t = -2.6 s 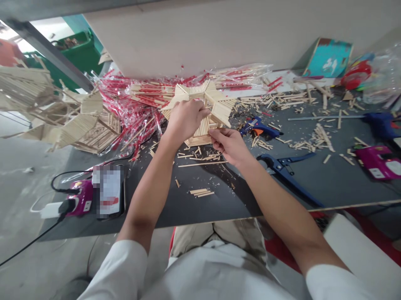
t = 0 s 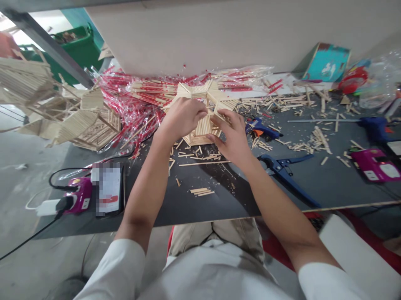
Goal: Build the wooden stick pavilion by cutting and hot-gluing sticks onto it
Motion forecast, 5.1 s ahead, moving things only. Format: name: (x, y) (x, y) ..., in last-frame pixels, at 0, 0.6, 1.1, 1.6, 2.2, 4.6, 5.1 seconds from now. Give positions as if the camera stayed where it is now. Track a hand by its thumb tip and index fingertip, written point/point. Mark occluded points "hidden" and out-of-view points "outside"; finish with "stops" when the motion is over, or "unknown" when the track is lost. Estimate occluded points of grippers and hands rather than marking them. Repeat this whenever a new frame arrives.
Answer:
blue hot glue gun with orange trigger: (264, 131) (264, 131) (264, 131) (257, 127) (269, 113) (274, 61) (248, 82)
left hand: (204, 114)/(207, 118) (206, 112)/(206, 115) (166, 73)/(170, 88) (117, 85)/(129, 81) (148, 103)/(133, 77) (192, 116)/(190, 128) (158, 129)/(147, 134)
right hand: (208, 135)/(208, 118) (259, 117)/(259, 111) (259, 125)/(268, 117) (252, 134)/(262, 126) (264, 124)/(272, 115) (249, 85)/(264, 80) (241, 98)/(246, 85)

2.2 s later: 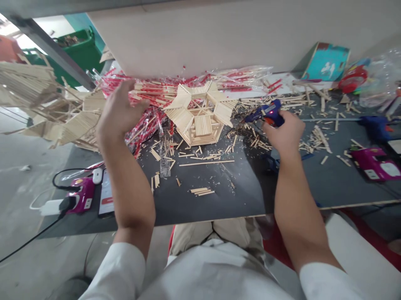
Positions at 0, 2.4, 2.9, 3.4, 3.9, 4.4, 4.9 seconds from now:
blue hot glue gun with orange trigger: (267, 112) (267, 64) (244, 83) (237, 86) (232, 90) stops
left hand: (149, 103)/(134, 79) (192, 116)/(189, 128) (159, 129)/(148, 135) (161, 119)/(154, 123) (180, 115)/(178, 117) (183, 122)/(183, 120) (183, 126)/(183, 121)
right hand: (264, 124)/(271, 115) (247, 85)/(262, 80) (240, 98)/(245, 86) (239, 99)/(244, 89) (236, 100)/(235, 91) (230, 101)/(232, 92) (229, 101)/(231, 93)

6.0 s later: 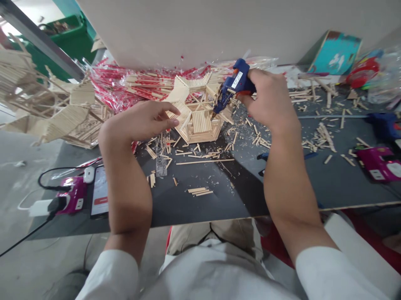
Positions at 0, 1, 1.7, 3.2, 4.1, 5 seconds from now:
blue hot glue gun with orange trigger: (236, 83) (242, 72) (241, 71) (257, 61) (265, 115) (272, 120)
left hand: (181, 123)/(180, 116) (180, 124)/(180, 116) (182, 126)/(181, 116) (183, 115)/(181, 116) (211, 108)/(208, 114) (208, 107)/(206, 114)
right hand: (230, 95)/(233, 87) (239, 86)/(237, 68) (246, 84)/(241, 65) (252, 80)/(258, 60) (263, 123)/(271, 120) (228, 128)/(225, 122)

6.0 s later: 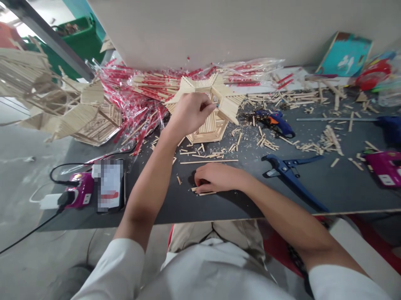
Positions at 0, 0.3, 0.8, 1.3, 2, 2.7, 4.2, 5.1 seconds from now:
short wooden stick: (199, 189) (199, 188) (200, 187) (225, 134) (221, 129) (218, 123) stops
left hand: (213, 107)/(210, 113) (210, 105)/(208, 109) (204, 101)/(201, 105) (226, 125)/(221, 126) (222, 117)/(219, 121) (214, 107)/(211, 109) (214, 109)/(213, 116) (219, 115)/(215, 114)
right hand: (197, 192)/(200, 189) (196, 190)/(201, 188) (201, 188)/(204, 187) (218, 143)/(222, 146) (220, 135)/(222, 141) (220, 129)/(221, 138) stops

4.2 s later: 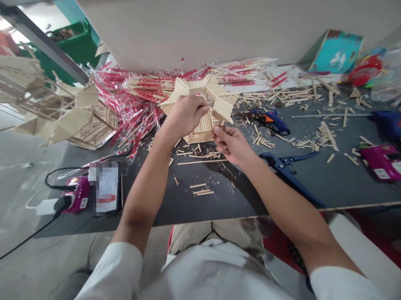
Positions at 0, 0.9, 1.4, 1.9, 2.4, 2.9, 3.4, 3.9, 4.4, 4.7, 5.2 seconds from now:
left hand: (208, 109)/(208, 116) (214, 115)/(209, 114) (213, 114)/(210, 116) (209, 104)/(204, 116) (211, 110)/(208, 115) (210, 110)/(205, 115) (210, 110)/(205, 115) (209, 110)/(205, 115) (209, 108)/(205, 115) (208, 105)/(205, 114) (207, 104)/(205, 111)
right hand: (213, 128)/(217, 137) (211, 127)/(216, 136) (212, 126)/(214, 135) (214, 129)/(212, 137) (214, 129)/(213, 137) (212, 129)/(213, 138) (211, 126)/(211, 137) (210, 126)/(211, 136) (211, 127)/(212, 136) (211, 126)/(212, 136) (215, 149)/(221, 157)

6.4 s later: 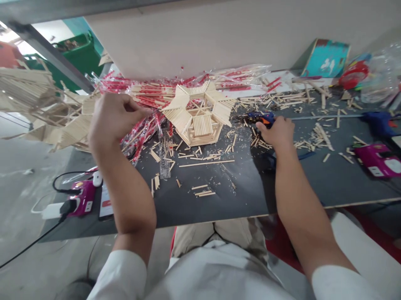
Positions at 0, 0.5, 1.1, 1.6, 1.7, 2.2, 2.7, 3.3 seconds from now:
blue hot glue gun with orange trigger: (262, 118) (275, 105) (282, 68) (240, 76) (237, 84) (229, 90) (226, 91) (224, 92)
left hand: (150, 112)/(140, 117) (151, 109)/(149, 120) (198, 113)/(199, 112) (207, 124)/(207, 115) (207, 124)/(207, 115) (206, 126)/(207, 114) stops
right hand: (257, 124)/(272, 121) (267, 118)/(279, 112) (259, 92)/(274, 83) (233, 101)/(242, 87) (232, 103)/(240, 90) (230, 104)/(236, 93) (229, 104)/(234, 93) (227, 105)/(234, 92)

